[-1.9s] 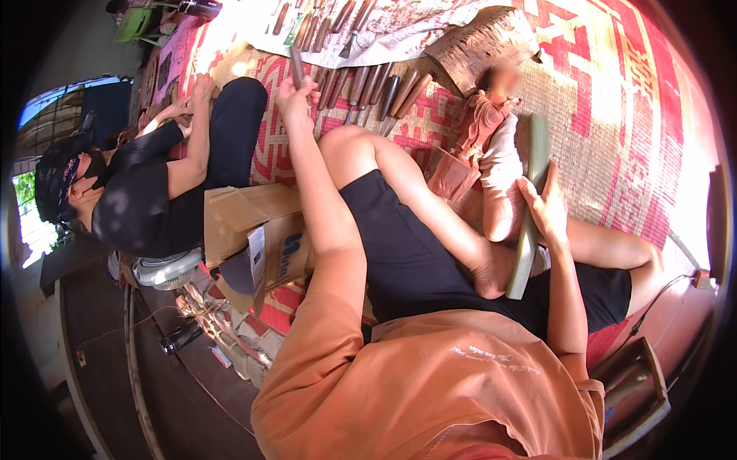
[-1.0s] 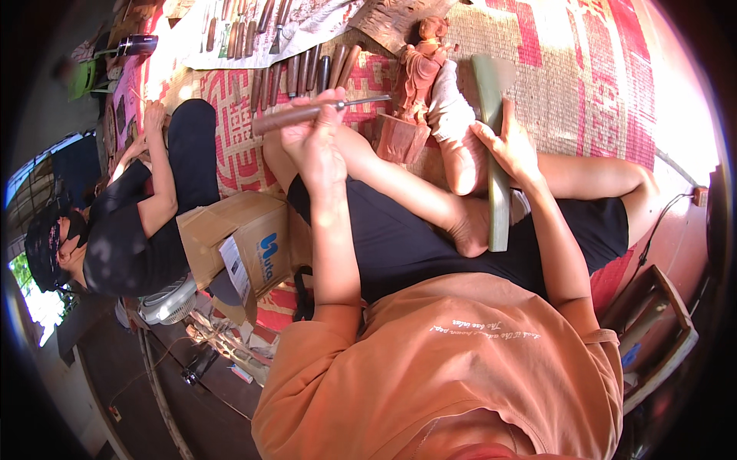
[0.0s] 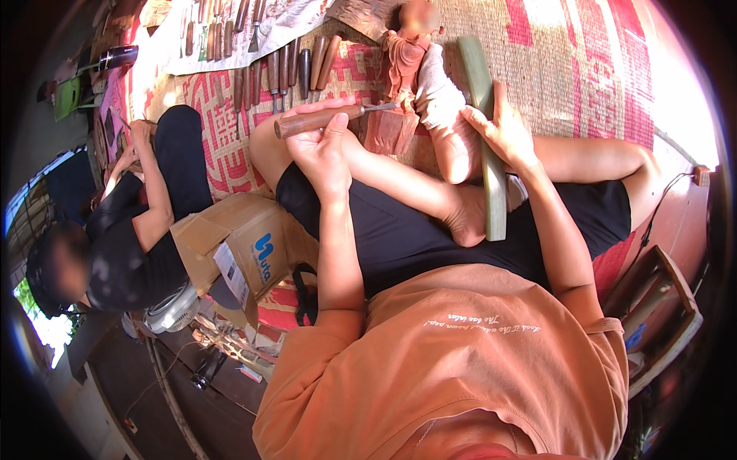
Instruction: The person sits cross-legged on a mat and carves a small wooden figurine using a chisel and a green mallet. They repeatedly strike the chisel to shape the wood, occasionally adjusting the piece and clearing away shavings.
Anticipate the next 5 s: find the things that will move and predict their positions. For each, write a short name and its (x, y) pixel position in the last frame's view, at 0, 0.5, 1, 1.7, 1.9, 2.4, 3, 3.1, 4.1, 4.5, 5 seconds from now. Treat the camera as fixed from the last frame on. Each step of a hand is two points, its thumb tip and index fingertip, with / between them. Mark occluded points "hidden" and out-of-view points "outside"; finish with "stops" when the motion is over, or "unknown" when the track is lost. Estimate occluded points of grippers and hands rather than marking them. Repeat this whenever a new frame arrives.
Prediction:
wooden-handled chisel: (332, 116) (330, 112) (332, 101) (328, 110) (329, 109) (336, 80) (337, 84) (337, 83) (233, 72) (255, 71) (257, 69)
left hand: (345, 110)/(314, 105) (337, 109)/(312, 104) (333, 95)/(316, 86) (342, 98)/(330, 97) (343, 99)/(328, 96) (347, 73)/(333, 64) (341, 76)/(325, 68) (341, 75)/(325, 67) (248, 66)/(238, 66) (256, 82)/(253, 69) (260, 71)/(260, 67)

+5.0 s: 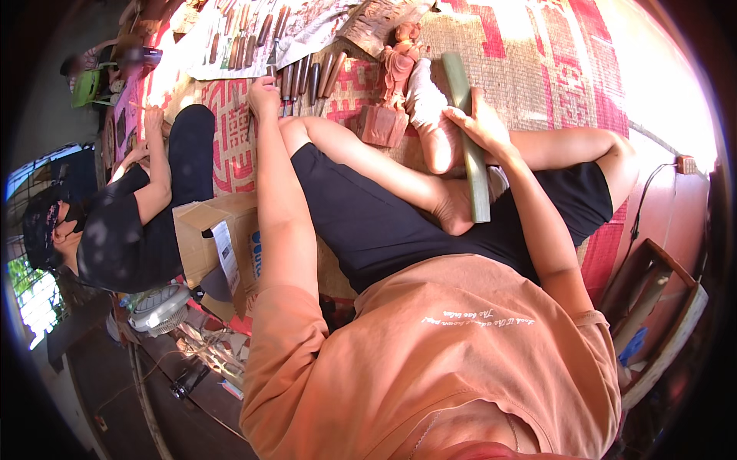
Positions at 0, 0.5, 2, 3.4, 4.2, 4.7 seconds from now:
long green mallet: (471, 138) (471, 137) (474, 140) (469, 141) (495, 129) (497, 145)
wooden-handled chisel: hidden (251, 101) (251, 101) (251, 101) (327, 73) (341, 69)
left hand: (272, 85)/(272, 82) (301, 86)/(295, 87) (279, 115)/(271, 108) (271, 108)/(272, 103) (360, 82)/(348, 69) (365, 71)/(355, 60)
right hand: (445, 111)/(471, 93) (448, 110)/(472, 92) (454, 115)/(471, 96) (449, 113)/(470, 96) (482, 92)/(481, 87) (474, 139)/(471, 114)

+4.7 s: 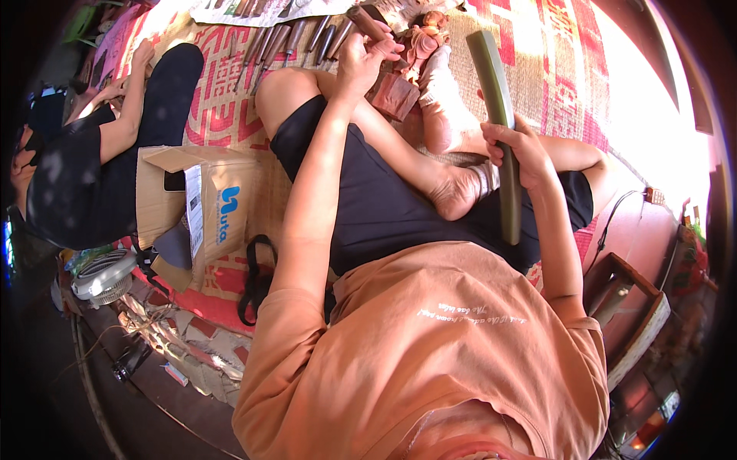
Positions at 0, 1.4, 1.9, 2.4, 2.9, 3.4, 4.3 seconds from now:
long green mallet: (504, 136) (488, 55) (491, 41) (485, 39) (495, 31) (482, 40) (485, 40)
wooden-handled chisel: (373, 30) (376, 36) (381, 38) (383, 42) (378, 41) (371, 53) (377, 41)
left hand: (394, 40)/(385, 28) (397, 47)/(384, 35) (401, 51)/(389, 40) (400, 53)/(389, 44) (398, 54)/(385, 42) (391, 61)/(380, 52) (398, 53)/(384, 42)
right hand: (486, 125)/(483, 105) (463, 73)/(453, 27) (471, 36)/(444, 3) (479, 32)/outside (474, 27)/outside (481, 41)/(447, 8) (490, 41)/(452, 3)

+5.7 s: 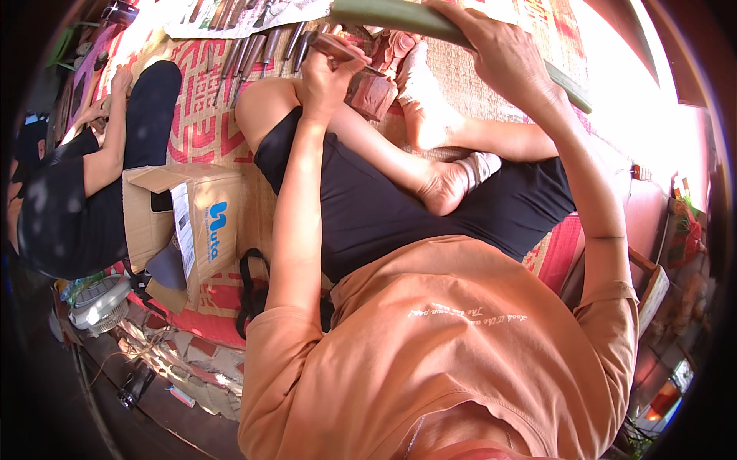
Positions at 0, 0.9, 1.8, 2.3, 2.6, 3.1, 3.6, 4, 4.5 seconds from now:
long green mallet: (474, 34) (488, 49) (485, 52) (482, 53) (485, 55) (498, 87) (478, 132) (482, 131) (459, 117)
wooden-handled chisel: (346, 54) (364, 49) (368, 50) (372, 51) (375, 54) (307, 38) (208, 70) (220, 71) (220, 71)
left hand: (367, 57)/(355, 49) (385, 57)/(370, 46) (389, 59)/(376, 47) (394, 60)/(381, 46) (394, 61)/(381, 46) (330, 35)/(307, 25) (211, 76)/(204, 70) (216, 80)/(214, 71) (243, 94)/(238, 93)
right hand: (482, 39)/outside (497, 57)/(461, 16) (494, 60)/(458, 17) (491, 61)/(457, 17) (489, 57)/(456, 10) (473, 83)/(475, 50) (462, 115)/(463, 102) (466, 114)/(467, 102) (547, 108)/(557, 91)

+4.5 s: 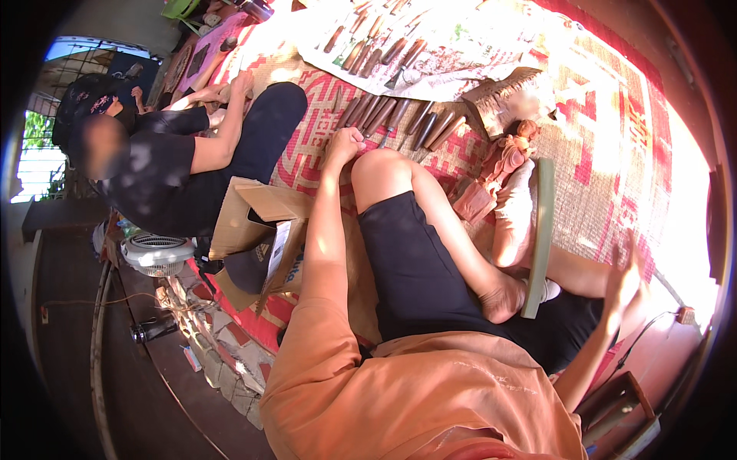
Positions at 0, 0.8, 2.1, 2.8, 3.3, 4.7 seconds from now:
long green mallet: (542, 238) (542, 238) (545, 229) (547, 232) (559, 239) (579, 229)
wooden-handled chisel: (377, 121) (382, 114) (411, 109) (491, 165) (486, 167) (486, 178)
left hand: (362, 144)/(358, 141) (382, 138)/(379, 133) (419, 128)/(415, 116) (492, 169)/(490, 159) (488, 169)/(486, 161) (488, 171)/(490, 169)
right hand: (619, 249)/(633, 235) (650, 294)/(662, 280) (539, 233)/(564, 202) (543, 229)/(563, 201) (543, 249)/(549, 219) (584, 230)/(584, 206)

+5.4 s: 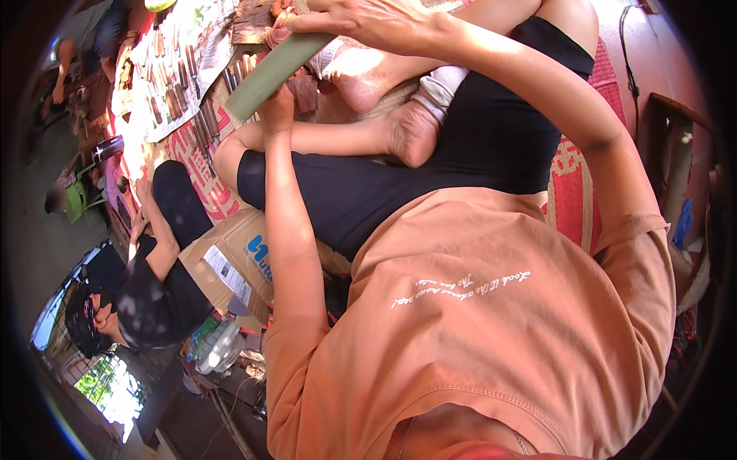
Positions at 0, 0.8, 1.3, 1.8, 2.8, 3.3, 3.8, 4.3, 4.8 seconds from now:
long green mallet: (334, 21) (407, 43) (408, 37) (409, 35) (407, 35) (409, 38) (413, 41) (417, 36) (415, 34)
wooden-handled chisel: (246, 94) (214, 119) (257, 81) (257, 76) (244, 84) (237, 90) (182, 115) (209, 125) hidden
left hand: (285, 70)/(280, 66) (235, 90)/(221, 98) (276, 70)/(266, 69) (280, 67)/(267, 69) (264, 70)/(254, 72) (256, 75)/(246, 78) (201, 118)/(195, 120) (228, 124)/(221, 125) (237, 86)/(233, 82)
right hand: (321, 22)/(291, 18) (381, 36)/(379, 23) (385, 41)/(379, 24) (390, 34)/(383, 22) (390, 33)/(384, 26) (390, 35)/(383, 21) (395, 38)/(387, 23) stops

